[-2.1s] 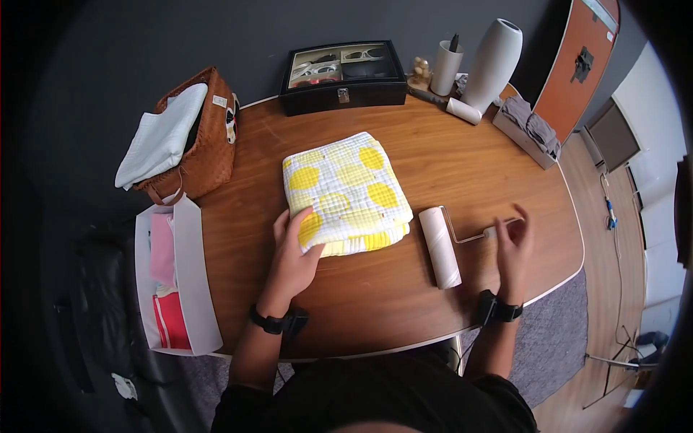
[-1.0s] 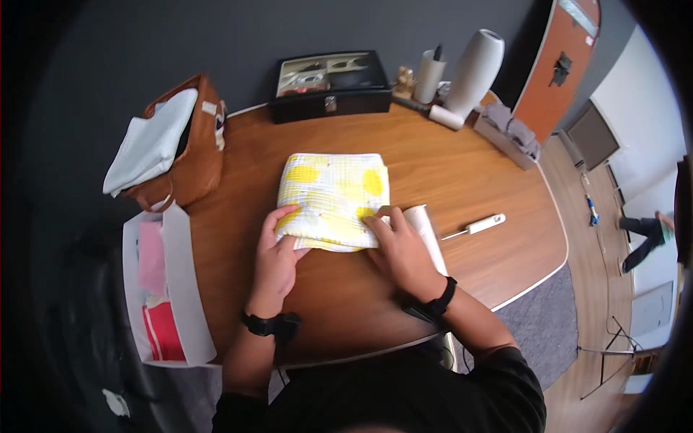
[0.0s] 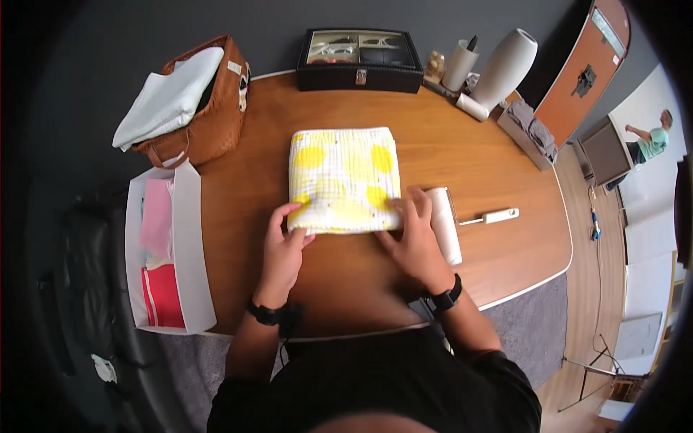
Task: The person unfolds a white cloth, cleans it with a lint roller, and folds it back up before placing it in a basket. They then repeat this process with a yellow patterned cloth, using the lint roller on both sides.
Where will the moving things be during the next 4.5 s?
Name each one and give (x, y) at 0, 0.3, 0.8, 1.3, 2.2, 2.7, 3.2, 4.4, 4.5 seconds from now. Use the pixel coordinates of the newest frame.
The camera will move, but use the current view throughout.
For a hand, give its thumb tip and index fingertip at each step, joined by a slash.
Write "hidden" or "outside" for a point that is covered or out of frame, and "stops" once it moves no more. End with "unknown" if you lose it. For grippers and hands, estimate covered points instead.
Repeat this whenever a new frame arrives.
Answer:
white cloth with yellow pattern: (344, 181) (346, 180) (348, 180) (353, 176) (369, 175) (370, 188) (374, 195) (377, 204) (377, 206)
left hand: (304, 226)/(298, 205) (307, 233)/(305, 211) (309, 234)/(309, 212) (331, 241)/(331, 217) (339, 218)/(331, 198) (336, 155)/(333, 148) (339, 170)/(338, 156) (349, 177)/(358, 169) (348, 183)/(358, 173)
right hand: (385, 229)/(394, 200) (388, 228)/(403, 196) (397, 207)/(401, 184) (406, 192)/(409, 162) (401, 141)/(412, 135) (402, 165)/(404, 138) (404, 167)/(404, 134) (397, 155)/(397, 149) (398, 159)/(398, 149)

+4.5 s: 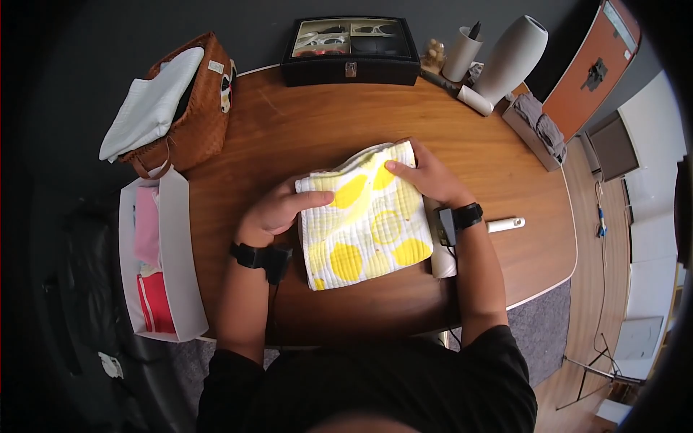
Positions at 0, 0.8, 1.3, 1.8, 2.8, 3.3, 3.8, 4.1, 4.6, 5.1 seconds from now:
lint roller with white handle: (443, 253) (443, 253) (443, 253) (443, 253) (365, 190) (364, 163) (362, 185) (365, 228) (362, 227) (355, 233)
left hand: (329, 197)/(343, 182) (325, 189)/(327, 182) (312, 189)/(314, 155) (317, 202)/(318, 171) (296, 188)/(297, 164) (296, 189)/(301, 166) (300, 188)/(304, 168) (301, 189)/(305, 169) stops
right hand: (388, 164)/(390, 151) (392, 168)/(392, 136) (392, 161)/(404, 128) (505, 199)/(506, 202) (405, 219)/(406, 234) (333, 302)/(321, 308) (371, 330)/(365, 336) (390, 365)/(393, 374) (394, 364)/(403, 370) (390, 363)/(403, 368)

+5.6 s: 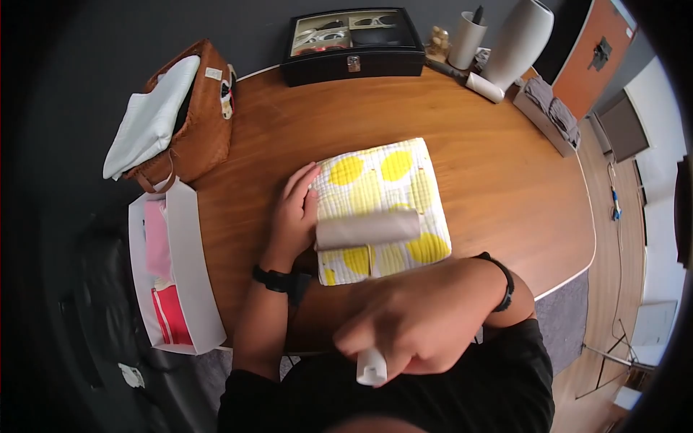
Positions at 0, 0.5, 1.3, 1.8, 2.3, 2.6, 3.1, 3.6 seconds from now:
white cloth with yellow pattern: (379, 204) (379, 204) (379, 204) (379, 204) (388, 260) (404, 262) (310, 173) (137, 121)
lint roller with white handle: (368, 229) (364, 156) (377, 213) (393, 155) (410, 149) (466, 141) (433, 172) (425, 163)
left hand: (313, 190)/(319, 169) (313, 189)/(318, 169) (315, 191)/(321, 169) (321, 193)/(324, 171) (359, 223)/(343, 186) (376, 247)/(365, 211) (231, 184)/(201, 135) (125, 147)/(126, 142)
right hand: (390, 365)/(401, 357) (364, 296)/(370, 291) (395, 355)/(410, 343) (386, 290)/(380, 292) (422, 222)/(400, 225) (510, 93)/(503, 80) (490, 119)/(485, 106) (482, 116)/(476, 103)

